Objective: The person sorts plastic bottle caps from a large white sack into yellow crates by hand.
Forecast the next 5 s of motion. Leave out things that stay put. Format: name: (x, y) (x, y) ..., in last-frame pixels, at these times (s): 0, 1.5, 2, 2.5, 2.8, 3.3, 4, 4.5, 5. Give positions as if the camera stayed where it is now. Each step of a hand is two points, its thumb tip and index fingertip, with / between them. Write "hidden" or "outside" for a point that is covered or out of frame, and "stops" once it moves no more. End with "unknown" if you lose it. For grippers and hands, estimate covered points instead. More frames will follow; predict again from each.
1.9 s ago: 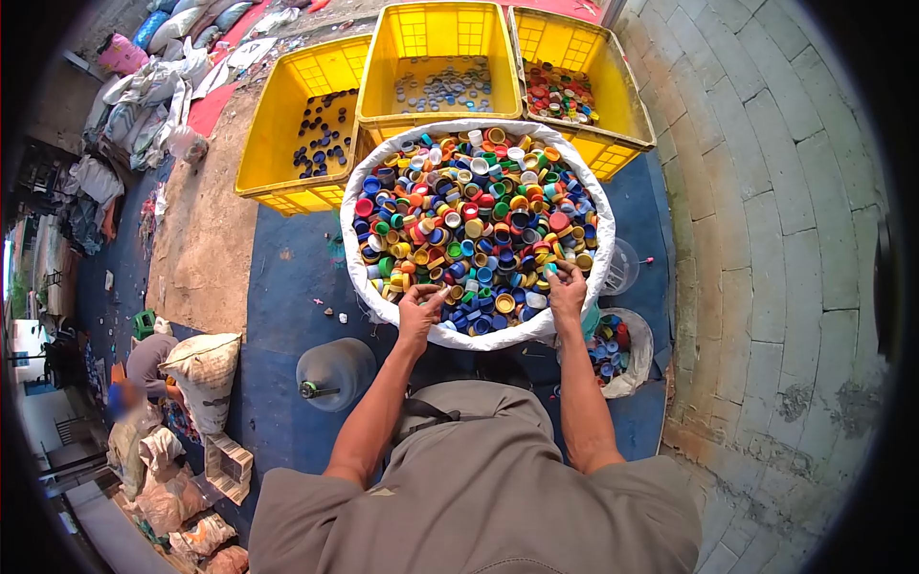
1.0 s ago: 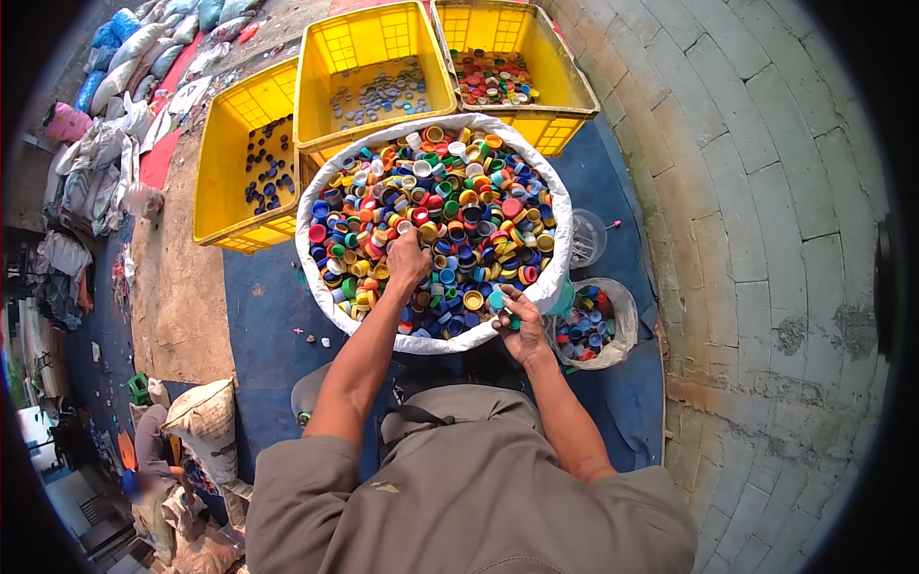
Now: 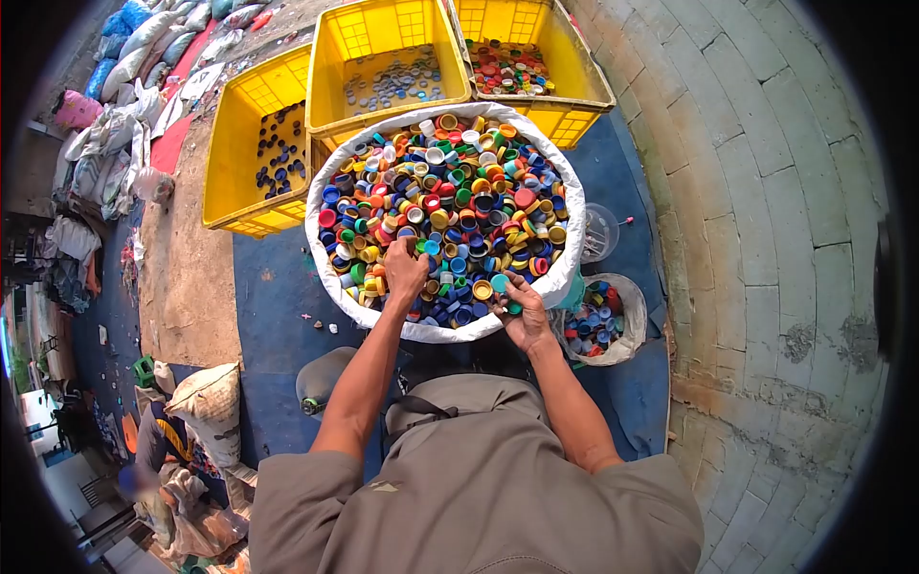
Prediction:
bunch of teal bottle caps: (501, 286) (520, 286) (520, 297) (506, 290) (512, 293) (535, 292) (568, 284) (555, 285) (517, 278)
bunch of teal bottle caps: (425, 248) hidden hidden hidden hidden (462, 180) (516, 168) (488, 192) (446, 229)
left hand: (425, 253)/(417, 242) (445, 256)/(435, 243) (441, 263)/(434, 265) (419, 248)/(416, 251) (436, 224)/(426, 220) (472, 182)/(462, 168) (515, 175)/(520, 151) (507, 171)/(502, 177) (440, 224)/(455, 207)
right hand: (509, 284)/(507, 274) (526, 288)/(526, 276) (530, 284)/(524, 278) (513, 282)/(509, 276) (517, 282)/(514, 280) (541, 281)/(537, 278) (578, 277)/(568, 270) (565, 276)/(554, 270) (526, 270)/(515, 260)

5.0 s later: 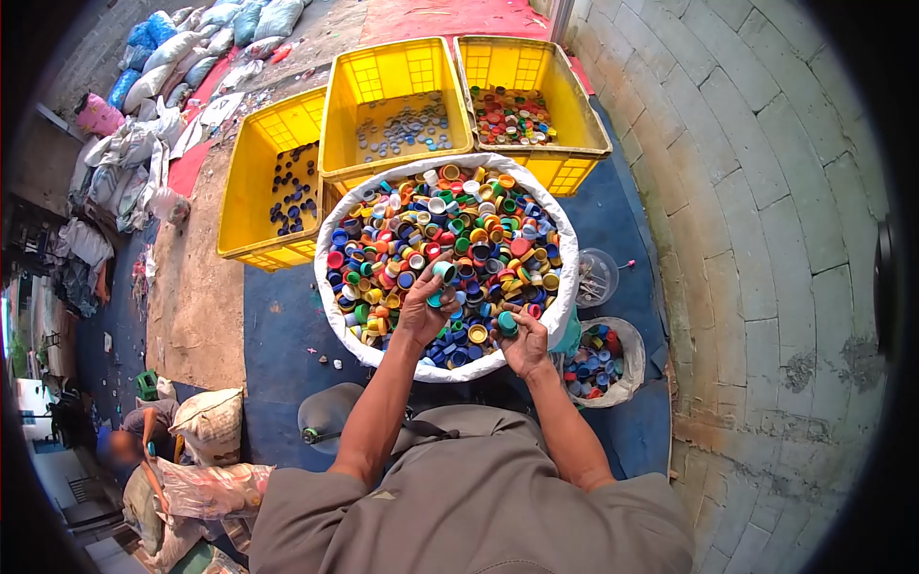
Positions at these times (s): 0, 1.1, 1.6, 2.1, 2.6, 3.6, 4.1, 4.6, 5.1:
bunch of teal bottle caps: (507, 323) (546, 141) hidden hidden hidden hidden hidden hidden hidden
bunch of teal bottle caps: (441, 277) (522, 133) hidden hidden hidden hidden hidden hidden hidden
bunch of dark blue bottle caps: hidden hidden hidden hidden (465, 271) (471, 333) (473, 335) (471, 337) (468, 343)
left hand: (434, 272)/(450, 257) (472, 119)/(502, 149) (400, 277)/(410, 293) (409, 335)/(408, 334) (390, 347)/(393, 345) (410, 289)/(397, 261) (414, 289)/(406, 269) (414, 302)/(405, 287) (412, 305)/(403, 289)
right hand: (516, 316)/(506, 306) (573, 175)/(551, 163) (535, 309)/(533, 299) (478, 317)/(487, 308) (463, 282)/(467, 258) (478, 325)/(481, 312) (482, 328)/(483, 317) (478, 330)/(477, 321) (477, 332)/(469, 323)

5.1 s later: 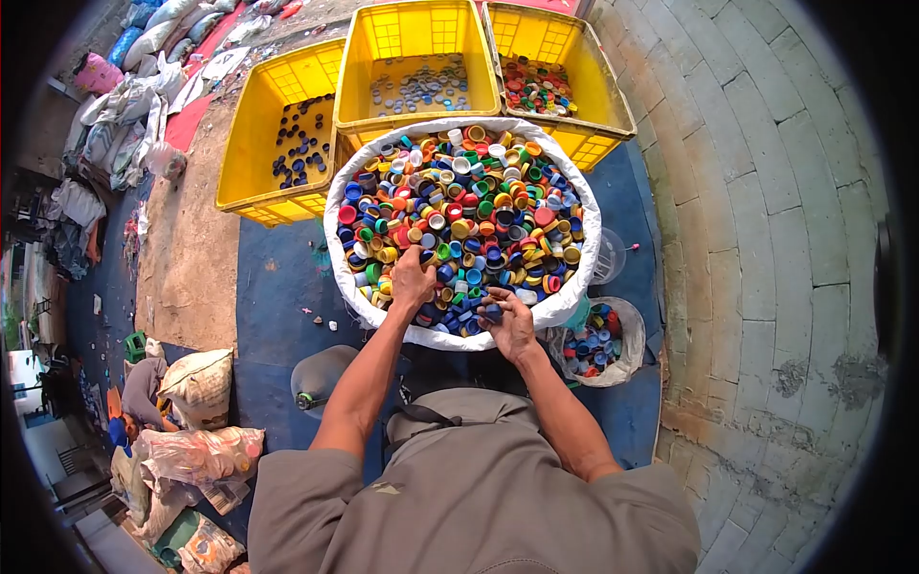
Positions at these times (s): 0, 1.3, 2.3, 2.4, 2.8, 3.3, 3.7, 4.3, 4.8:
bunch of dark blue bottle caps: (491, 311) hidden (501, 304) (498, 299) (451, 298) (346, 249) hidden hidden hidden
bunch of dark blue bottle caps: (427, 258) (418, 311) (430, 278) (431, 274) (388, 291) (314, 258) hidden hidden hidden
left hand: (430, 267)/(422, 250) (414, 298)/(419, 290) (454, 276)/(435, 259) (452, 270)/(433, 260) (373, 281)/(389, 275) (297, 239)/(309, 241) (250, 222)/(283, 218) (366, 305)/(353, 295) (398, 299)/(383, 261)
right hand: (502, 301)/(492, 291) (491, 257)/(498, 245) (510, 301)/(513, 290) (508, 298)/(509, 288) (457, 292)/(444, 275) (355, 241)/(352, 240) (329, 237)/(337, 211) (427, 311)/(426, 297) (484, 314)/(483, 300)

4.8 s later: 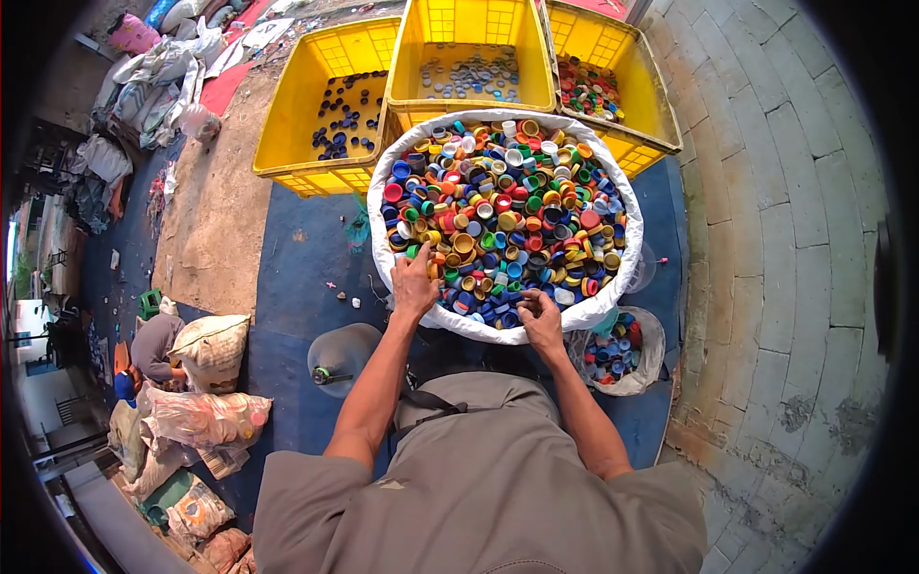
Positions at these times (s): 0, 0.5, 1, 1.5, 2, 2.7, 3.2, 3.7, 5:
bunch of gold bottle caps: hidden hidden hidden (401, 308) (409, 291) (432, 265) (429, 290) (437, 306) hidden
bunch of gold bottle caps: hidden hidden (461, 244) (461, 244) (470, 246) (519, 301) (506, 221) (505, 220) hidden
left hand: (438, 284)/(428, 244) (437, 288)/(430, 252) (438, 284)/(436, 257) (395, 291)/(400, 289) (423, 285)/(413, 282) (440, 275)/(431, 260) (421, 274)/(434, 265) (430, 289)/(444, 279) (540, 99)/(552, 119)
right hand: (523, 309)/(523, 295) (508, 305)/(507, 292) (489, 312)/(490, 299) (464, 262)/(470, 223) (466, 250)/(481, 224) (532, 273)/(517, 278) (513, 235)/(515, 205) (505, 231)/(506, 203) (673, 168)/(651, 155)

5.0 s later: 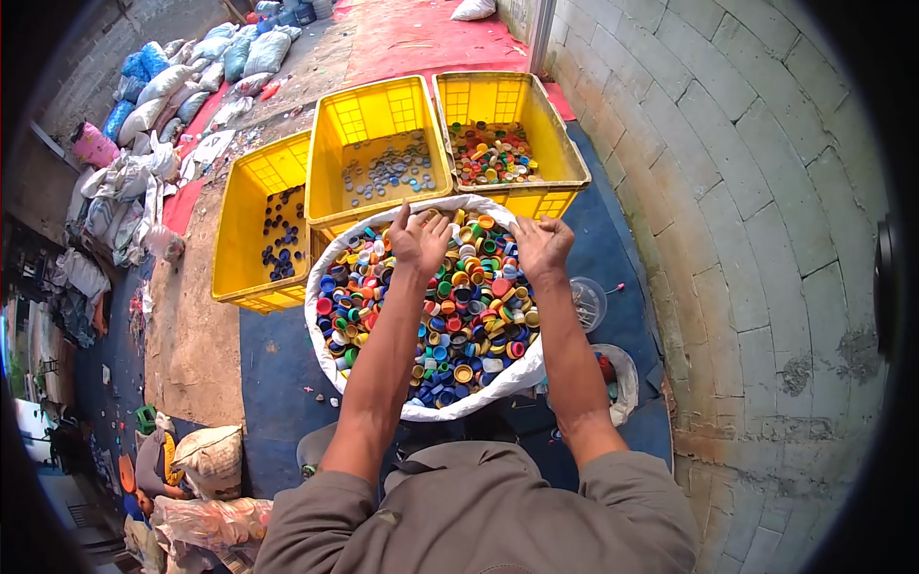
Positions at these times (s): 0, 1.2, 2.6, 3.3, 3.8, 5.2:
bunch of black bottle caps: hidden (459, 350) (463, 384) (463, 326) (463, 289) hidden
bunch of black bottle caps: hidden hidden (384, 285) (364, 314) (358, 379) hidden
left hand: (404, 202)/(431, 211) (384, 385)/(386, 384) (386, 297)/(381, 280) (373, 307)/(373, 304) (344, 365)/(354, 360) (368, 339)/(361, 318)
right hand: (544, 220)/(532, 210) (458, 356)/(461, 342) (473, 367)/(466, 361) (467, 327)/(470, 332) (448, 292)/(474, 283) (433, 359)/(454, 337)

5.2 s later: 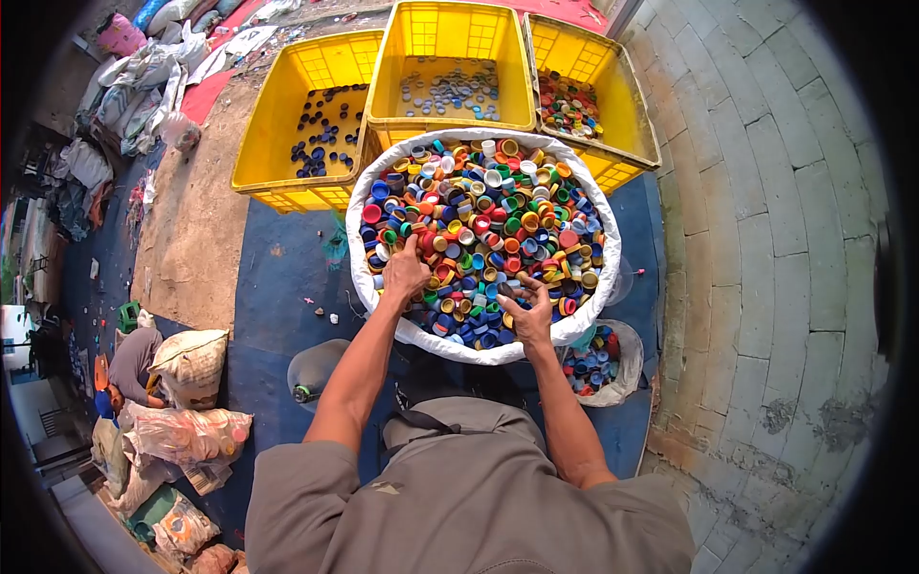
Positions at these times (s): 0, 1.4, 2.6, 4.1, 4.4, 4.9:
light blue bottle cap: hidden hidden hidden (497, 292) (496, 289) (460, 323)
left hand: (420, 260)/(416, 235) (434, 265)/(434, 253) (562, 86)/(561, 112) (502, 299)/(490, 278) (502, 299)/(492, 277) (458, 308)/(461, 308)
right hand: (500, 298)/(522, 280) (521, 306)/(512, 296) (679, 171)/(660, 159) (693, 551)/(745, 526) (675, 465)/(727, 432) (532, 309)/(546, 276)

